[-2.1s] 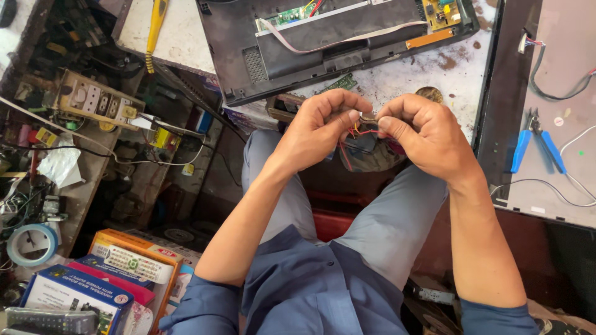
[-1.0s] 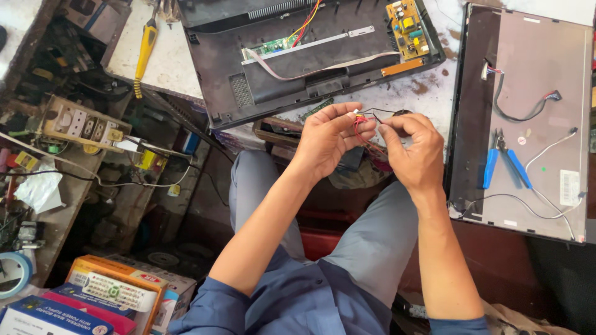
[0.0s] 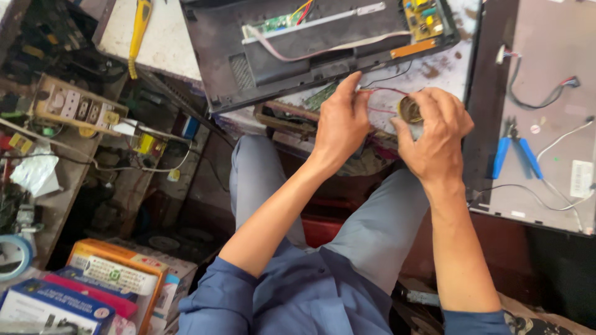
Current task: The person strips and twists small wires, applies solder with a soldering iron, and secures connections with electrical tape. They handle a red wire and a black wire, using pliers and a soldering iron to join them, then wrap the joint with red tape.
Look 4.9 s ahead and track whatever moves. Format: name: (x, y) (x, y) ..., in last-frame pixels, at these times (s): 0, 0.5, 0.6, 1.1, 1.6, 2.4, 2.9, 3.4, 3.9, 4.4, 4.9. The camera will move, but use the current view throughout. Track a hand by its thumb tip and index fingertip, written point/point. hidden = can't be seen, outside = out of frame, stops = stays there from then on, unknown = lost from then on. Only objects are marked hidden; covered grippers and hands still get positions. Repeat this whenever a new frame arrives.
red and black wires with white connector: (384, 95) (385, 98) (381, 97) (401, 77) (415, 102) stops
red electrical tape roll: hidden hidden hidden hidden hidden (295, 158) (295, 158) (311, 161) (362, 192) (365, 197) (369, 204)
wooden tool drawer: (296, 121) (296, 121) (296, 121) (296, 121) (296, 121) (302, 164) (298, 166) (299, 156) (333, 147) stops
black monitor back casing with circuit boards: (317, 33) (317, 33) (317, 33) (328, 61) (286, 93) stops
left hand: (364, 95)/(359, 75) (356, 110)/(360, 86) (348, 109)/(354, 92) (242, 109)/(250, 106) (234, 104)/(253, 120) (307, 205)/(310, 199) (311, 203)/(315, 196) (307, 178)/(314, 173) (321, 158)/(322, 153) (361, 211)/(360, 202) (366, 217)/(364, 208)
right hand: (399, 120)/(414, 98) (380, 138)/(394, 121) (370, 138)/(375, 124) (423, 90)/(421, 80) (331, 158)/(336, 146) (320, 207)/(324, 203) (313, 180)/(306, 170) (315, 175)/(313, 164) (364, 206)/(366, 191) (377, 206)/(378, 190) (382, 205)/(381, 199)

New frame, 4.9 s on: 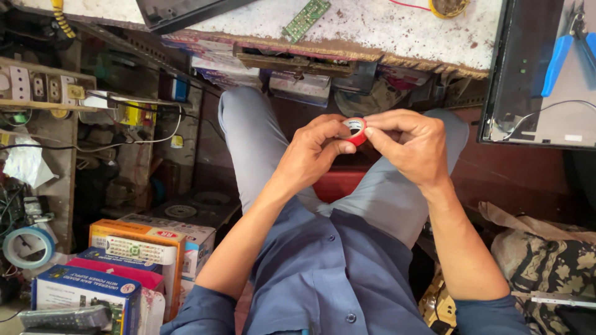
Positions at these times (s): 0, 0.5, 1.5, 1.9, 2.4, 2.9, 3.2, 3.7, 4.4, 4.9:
red electrical tape roll: (354, 131) (352, 123) (348, 121) (347, 122) (348, 125) (347, 124) (348, 124) (349, 126) (353, 131) (355, 132)
left hand: (353, 147)/(349, 136) (348, 137)/(347, 128) (354, 146)/(348, 136) (355, 146)/(350, 137) (359, 150)/(352, 138) (360, 150)/(352, 137) (361, 150)/(353, 137) (361, 150)/(354, 137) (362, 158)/(357, 141) (366, 162)/(359, 145)
right hand: (369, 129)/(367, 122) (370, 124)/(370, 107) (359, 135)/(364, 125) (362, 135)/(367, 132) (366, 134)/(370, 132) (365, 132)/(371, 133) (366, 133)/(373, 129) (375, 140)/(388, 117) (370, 141)/(381, 137) (376, 141)/(382, 137)

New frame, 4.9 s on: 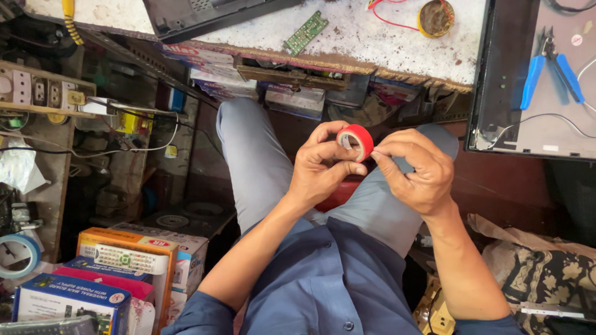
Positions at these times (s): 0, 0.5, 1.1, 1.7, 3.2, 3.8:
left hand: (365, 171)/(359, 155) (363, 163)/(358, 152) (366, 162)/(360, 152) (363, 156)/(356, 144) (352, 147)/(358, 143) (352, 147)/(357, 142)
right hand: (375, 151)/(381, 148) (371, 155)/(378, 152) (373, 156)/(379, 152) (379, 157)/(395, 126) (368, 150)/(375, 149) (373, 158)/(381, 142)

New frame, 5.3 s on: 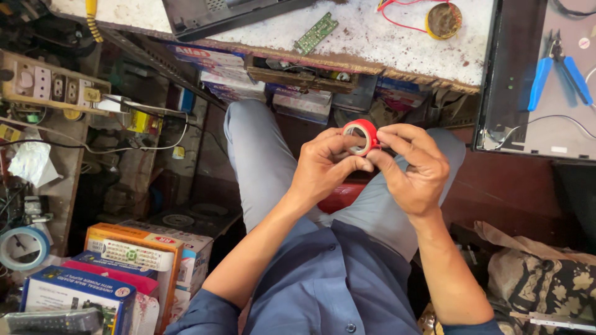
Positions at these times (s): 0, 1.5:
red electrical tape roll: (360, 137) (340, 142)
left hand: (368, 163)/(363, 143) (347, 155)/(326, 164)
right hand: (371, 153)/(381, 135) (350, 128)/(347, 136)

